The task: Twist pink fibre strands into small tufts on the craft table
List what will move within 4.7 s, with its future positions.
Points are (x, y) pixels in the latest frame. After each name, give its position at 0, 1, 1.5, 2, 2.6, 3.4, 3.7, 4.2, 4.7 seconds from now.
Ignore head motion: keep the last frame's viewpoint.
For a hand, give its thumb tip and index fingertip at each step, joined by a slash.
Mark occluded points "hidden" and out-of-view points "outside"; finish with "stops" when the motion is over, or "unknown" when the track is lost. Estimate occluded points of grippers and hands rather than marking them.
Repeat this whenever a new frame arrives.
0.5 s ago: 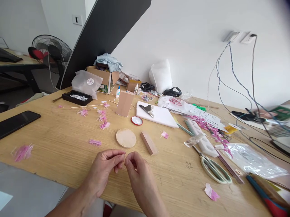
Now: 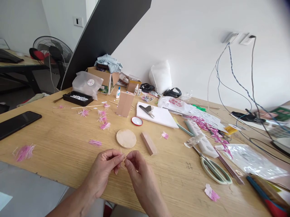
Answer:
thin pink fibre strands: (124, 158) (121, 157) (120, 156) (119, 159) (123, 162) (120, 158) (119, 157) (119, 160) (116, 161)
left hand: (126, 155)/(124, 162) (122, 154)/(121, 160) (123, 155)/(121, 162) (119, 153)/(118, 155) (119, 152)/(118, 157) (119, 153)/(122, 156) (120, 154)/(122, 155) (118, 152)/(120, 152) (111, 149)/(119, 150)
right hand: (126, 158)/(126, 163) (123, 159)/(120, 164) (117, 160)/(114, 172) (120, 165)/(121, 170) (130, 165)/(131, 174) (122, 162)/(122, 171) (122, 161)/(121, 171) (124, 162)/(119, 161) (123, 162)/(119, 169)

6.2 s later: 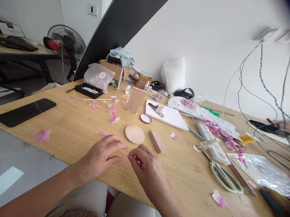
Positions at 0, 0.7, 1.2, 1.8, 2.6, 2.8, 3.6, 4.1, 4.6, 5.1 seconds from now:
thin pink fibre strands: (125, 154) (125, 155) (122, 149) (119, 148) (92, 136) (91, 136) (90, 136) (98, 139) (114, 153) (113, 153)
left hand: (122, 154)/(129, 148) (124, 150)/(123, 156) (117, 144)/(116, 151) (115, 143)/(115, 150) (88, 135)/(91, 141) (88, 136)/(91, 141) (87, 137)/(89, 141) (94, 142)/(95, 142) (112, 153)/(111, 159) (111, 154)/(111, 160)
right hand: (132, 154)/(129, 162) (129, 154)/(127, 162) (134, 151)/(130, 150) (127, 148)/(124, 155) (113, 133)/(112, 139) (114, 133)/(112, 139) (120, 132)/(117, 134) (148, 164)/(145, 166) (145, 163)/(143, 168) (149, 155)/(145, 159)

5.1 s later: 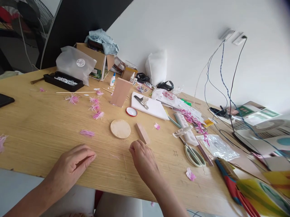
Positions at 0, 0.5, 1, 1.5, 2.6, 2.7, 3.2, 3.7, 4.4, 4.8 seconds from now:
thin pink fibre strands: (96, 154) (96, 155) (96, 155) (96, 155) (125, 149) (125, 150) (128, 153) (128, 153) (125, 151) (122, 150)
left hand: (93, 156)/(94, 161) (92, 157)/(94, 162) (93, 156)/(94, 161) (93, 156)/(95, 161) (124, 150)/(127, 150) (125, 150)/(127, 152) (128, 150)/(128, 157) (129, 153)/(128, 158) (124, 147)/(124, 152) (125, 148)/(125, 155)
right hand: (135, 149)/(131, 153) (130, 146)/(129, 150) (135, 151)/(132, 156) (132, 155)/(129, 159) (122, 150)/(124, 159) (121, 150)/(122, 159) (134, 150)/(129, 142) (132, 151)/(120, 143) (129, 152)/(125, 152) (118, 153)/(116, 165)

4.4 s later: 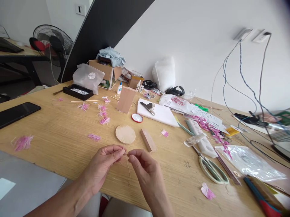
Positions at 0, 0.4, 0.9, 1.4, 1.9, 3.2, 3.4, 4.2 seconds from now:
thin pink fibre strands: (126, 154) (124, 152) (119, 150) (119, 153) (120, 156) stops
left hand: (125, 150)/(126, 155) (125, 150)/(126, 157) (118, 145)/(123, 149) (120, 147)/(122, 158) (120, 149)/(122, 150) (122, 152)/(120, 159) stops
right hand: (130, 155)/(127, 156) (120, 155)/(117, 166) (119, 155)/(117, 165) (118, 156)/(115, 164) (119, 156)/(118, 166) (121, 156)/(119, 166) stops

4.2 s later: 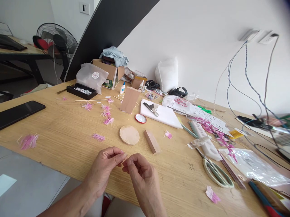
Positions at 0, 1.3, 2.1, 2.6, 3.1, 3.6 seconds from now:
thin pink fibre strands: (127, 157) (126, 156) (124, 156) (122, 153) (88, 138) (75, 137)
left hand: (128, 153)/(125, 160) (127, 154)/(126, 155) (121, 148)/(118, 157) (121, 149)/(117, 158) (85, 139)/(89, 139) (71, 140)/(75, 142)
right hand: (128, 158)/(127, 169) (126, 158)/(125, 167) (134, 161)/(131, 164) (128, 159)/(124, 165) (124, 143)/(123, 152) (106, 134)/(105, 141)

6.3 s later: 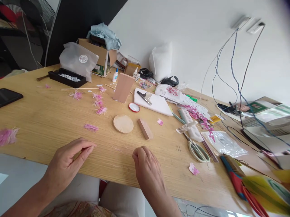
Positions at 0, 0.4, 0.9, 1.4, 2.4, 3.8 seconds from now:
thin pink fibre strands: (95, 145) (94, 144) (94, 144) (94, 145) (93, 145) (125, 142)
left hand: (92, 149)/(94, 151) (90, 147)/(93, 149) (91, 147)/(94, 150) (90, 147)/(93, 151) (90, 147)/(93, 151) (126, 142)/(125, 149)
right hand: (139, 156)/(134, 162) (130, 149)/(127, 154) (133, 150)/(129, 155) (128, 150)/(123, 155) (127, 150)/(122, 156) (131, 143)/(121, 134)

